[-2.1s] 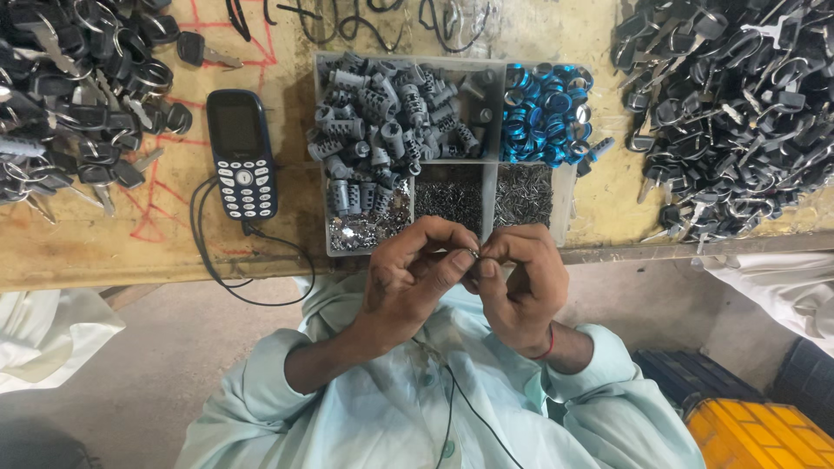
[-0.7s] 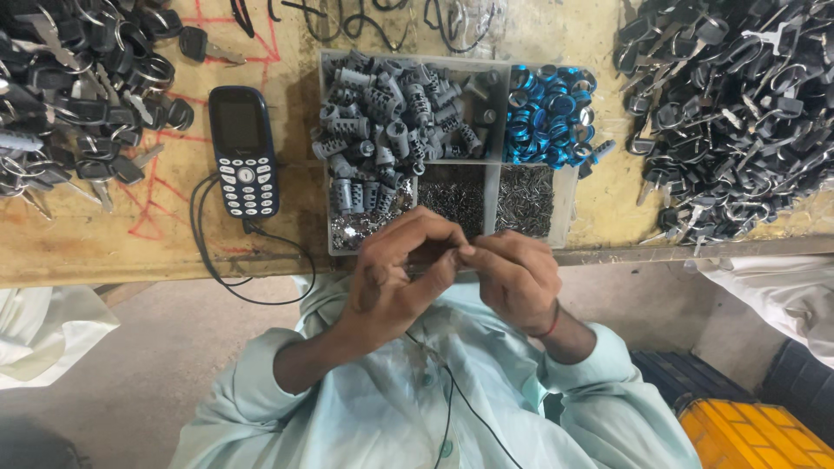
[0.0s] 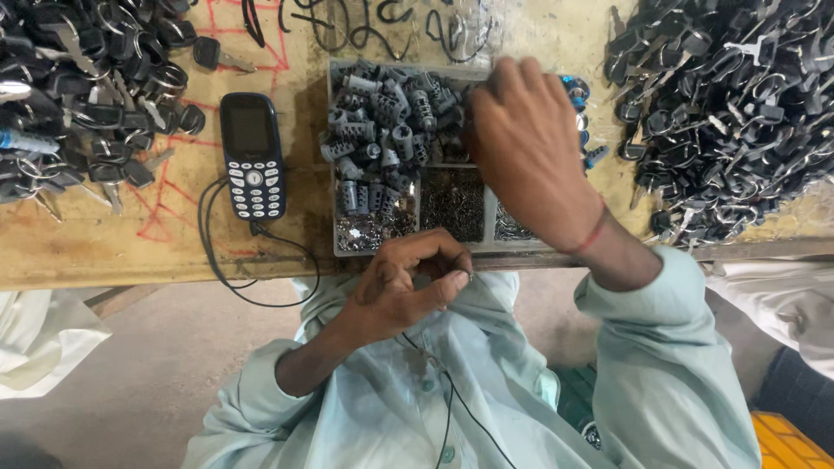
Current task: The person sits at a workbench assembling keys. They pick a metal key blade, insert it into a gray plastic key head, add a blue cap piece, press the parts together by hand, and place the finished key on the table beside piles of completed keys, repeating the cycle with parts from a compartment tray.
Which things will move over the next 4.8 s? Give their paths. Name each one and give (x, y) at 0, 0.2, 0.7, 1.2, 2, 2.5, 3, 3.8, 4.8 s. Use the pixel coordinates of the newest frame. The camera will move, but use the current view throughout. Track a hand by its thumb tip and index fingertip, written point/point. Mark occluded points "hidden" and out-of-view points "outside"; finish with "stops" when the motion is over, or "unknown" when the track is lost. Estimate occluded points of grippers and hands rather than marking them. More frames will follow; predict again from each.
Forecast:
small metal shutter plate: (468, 275) (471, 275) (471, 257) (470, 267) hidden hidden hidden hidden hidden
gray lock cylinder: hidden (527, 192) (483, 255) (479, 267) (482, 267) (483, 257) (482, 260) (479, 265) (484, 273)
ring of black keys with blue-capped cylinder: (590, 160) (590, 160) (590, 160) (590, 160) (590, 160) (590, 160) (590, 160) (614, 215) (506, 248)
left hand: (461, 279)/(464, 277) (462, 282)/(467, 271) (466, 263)/(458, 259) (467, 273)/(456, 270) (475, 277)/(479, 263) (467, 267)/(462, 267) (472, 274)/(483, 246) (482, 271)/(488, 246) (484, 286)/(482, 259)
right hand: (477, 121)/(482, 105) (512, 201)/(507, 181) (492, 254)/(490, 235) (484, 264)/(483, 248) (547, 151)/(553, 130) (517, 263)/(506, 246) (490, 270)/(494, 239) (606, 224)/(622, 218) (520, 266)/(541, 264)

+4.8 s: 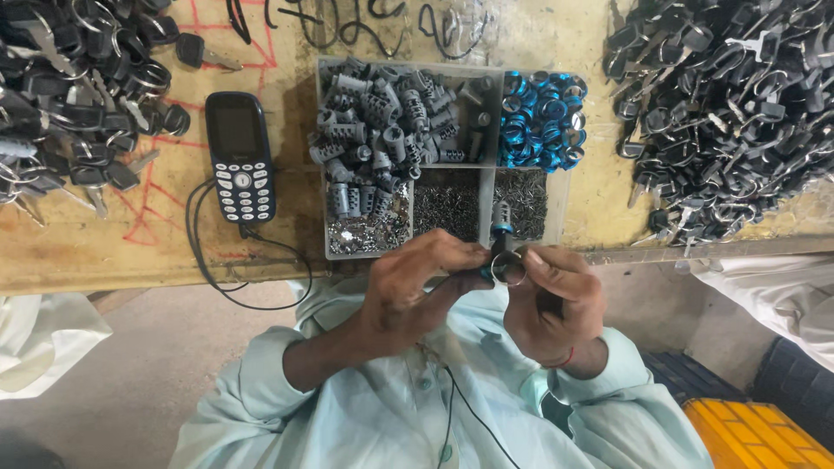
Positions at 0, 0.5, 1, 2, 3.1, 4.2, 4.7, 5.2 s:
ring of black keys with blue-capped cylinder: (502, 250) (514, 263) (486, 234) (467, 239) hidden hidden hidden hidden
small metal shutter plate: hidden hidden hidden hidden hidden (400, 239) (443, 249) (387, 225)
left hand: (480, 286)/(478, 260) (492, 293)/(488, 272) (480, 280)/(474, 254) (474, 278)/(466, 260) (394, 245)/(387, 236) (392, 242)/(389, 228) (430, 250)/(430, 237) (379, 243)/(382, 216)
right hand: (517, 266)/(537, 264) (524, 277)/(548, 279) (474, 287)/(506, 240) (478, 298)/(492, 244) (452, 232)/(463, 224) (452, 229)/(455, 215) (460, 245)/(461, 235) (452, 243)/(456, 233)

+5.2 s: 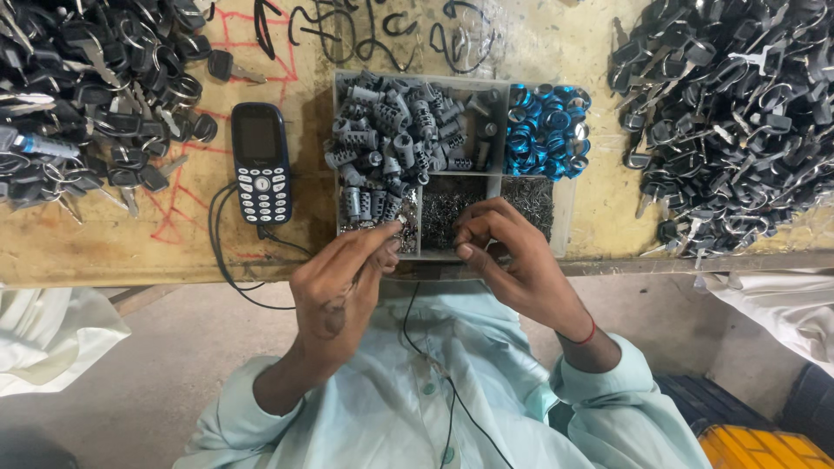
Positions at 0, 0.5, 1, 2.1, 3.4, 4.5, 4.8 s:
small metal shutter plate: (397, 231) (428, 255) (474, 263) (474, 271) (480, 268) (464, 274) (471, 280)
left hand: (389, 248)/(393, 222) (427, 259)/(416, 246) (460, 269)/(468, 255) (466, 277)/(467, 266) (467, 273)/(473, 264) (455, 277)/(461, 269) (462, 284)/(464, 281)
right hand: (461, 251)/(465, 241) (467, 262)/(465, 257) (484, 269)/(479, 263) (505, 258)/(509, 244) (487, 281)/(494, 269) (488, 159)/(481, 147) (492, 158)/(484, 155)

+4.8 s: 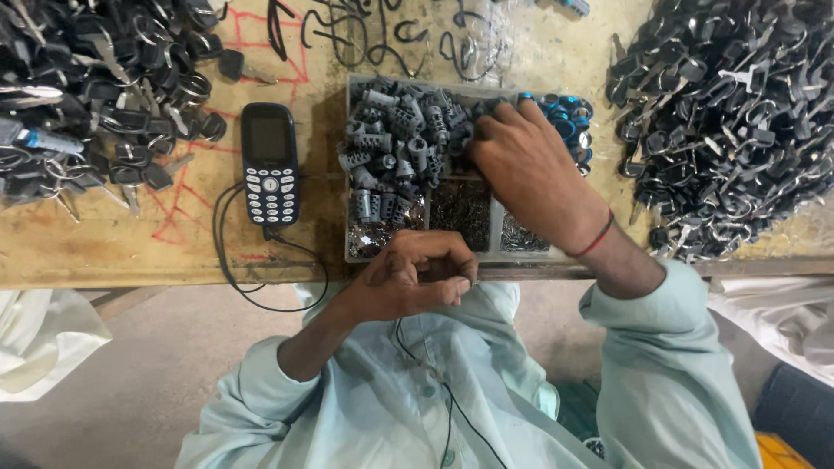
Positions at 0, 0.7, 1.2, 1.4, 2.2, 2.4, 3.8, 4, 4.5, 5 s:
small metal shutter plate: (470, 283) (473, 285) (472, 278) (472, 268) (471, 260) (469, 258) hidden hidden hidden hidden
gray lock cylinder: hidden hidden (501, 225) (484, 268) (481, 256) (478, 256) (491, 262) (485, 262) (489, 312) (465, 262)
blue metal cap: hidden hidden hidden hidden hidden hidden (501, 264) (493, 263) (493, 312) (473, 267)
left hand: (462, 287)/(463, 284) (461, 290)/(464, 282) (460, 282)/(466, 277) (464, 273)/(463, 268) (467, 265)/(460, 263) (467, 262)/(458, 262) (474, 278)/(475, 275) (474, 279)/(476, 273) (488, 315)/(508, 290) (465, 274)/(479, 253)
right hand: (491, 164)/(483, 161) (479, 171)/(485, 156) (507, 242)/(501, 207) (486, 273)/(483, 248) (494, 252)/(479, 234) (497, 253)/(479, 233) (510, 268)/(503, 250) (506, 269)/(504, 260) (496, 319)/(485, 269) (593, 197)/(620, 183)

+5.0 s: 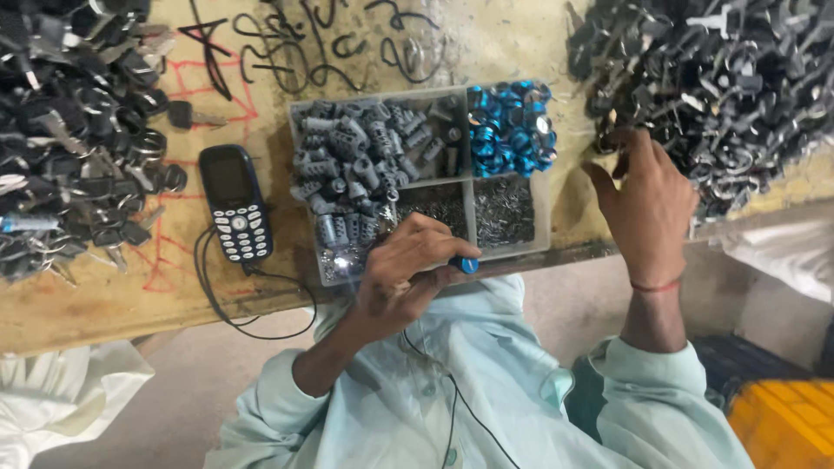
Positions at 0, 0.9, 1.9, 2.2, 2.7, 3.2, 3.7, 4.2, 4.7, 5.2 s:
gray lock cylinder: (457, 263) (473, 273) hidden hidden hidden hidden hidden hidden hidden hidden
blue metal cap: (468, 266) (481, 272) (567, 165) stops
pair of black keys on a ring: (609, 141) (525, 268) (572, 193) stops
small metal shutter plate: hidden hidden hidden hidden hidden hidden hidden (405, 256) (400, 239) (407, 254)
left hand: (460, 274)/(470, 252) (463, 281)/(477, 253) (390, 282)/(390, 259) (388, 282)/(389, 264) (378, 282)/(386, 261) (378, 272)/(387, 245) (395, 261)/(392, 256) (406, 264)/(395, 257) (387, 260)/(391, 233) (397, 264)/(404, 248)
right hand: (591, 170)/(616, 151) (521, 264)/(521, 251) (464, 242)/(452, 224) (462, 239)/(462, 226) (464, 236)/(470, 223) (470, 240)/(471, 231) (468, 246)/(473, 239) (490, 240)/(483, 241) (478, 237)/(480, 231) (476, 244)/(476, 242)

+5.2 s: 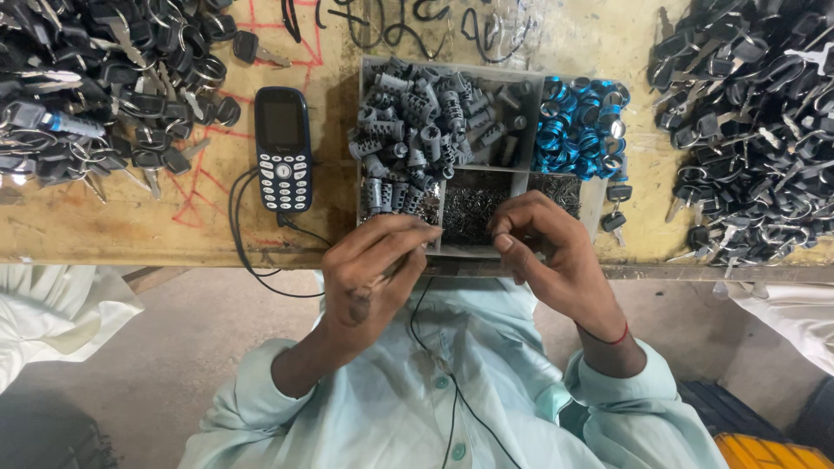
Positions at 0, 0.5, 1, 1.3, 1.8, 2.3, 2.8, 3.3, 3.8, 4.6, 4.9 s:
small metal shutter plate: (434, 236) (432, 234) (486, 262) (505, 265) (494, 262) (481, 260) (495, 289) (500, 280) (496, 290) (484, 305) (479, 286)
left hand: (421, 243)/(432, 229) (418, 248)/(430, 226) (464, 270)/(478, 254) (492, 269)/(501, 252) (476, 261)/(484, 246) (477, 266)/(480, 253) (485, 291)/(489, 285) (481, 289)/(490, 272) (487, 288)/(491, 279) (473, 311)/(482, 302) (471, 290)/(475, 286)
right hand: (501, 240)/(502, 238) (494, 245)/(495, 240) (504, 254)/(493, 255) (517, 265)/(501, 264) (501, 261)/(516, 249) (541, 236)/(550, 225) (498, 305)/(510, 292) (503, 300)/(514, 284) (504, 302)/(512, 287) (491, 314)/(498, 291) (513, 160)/(515, 148)

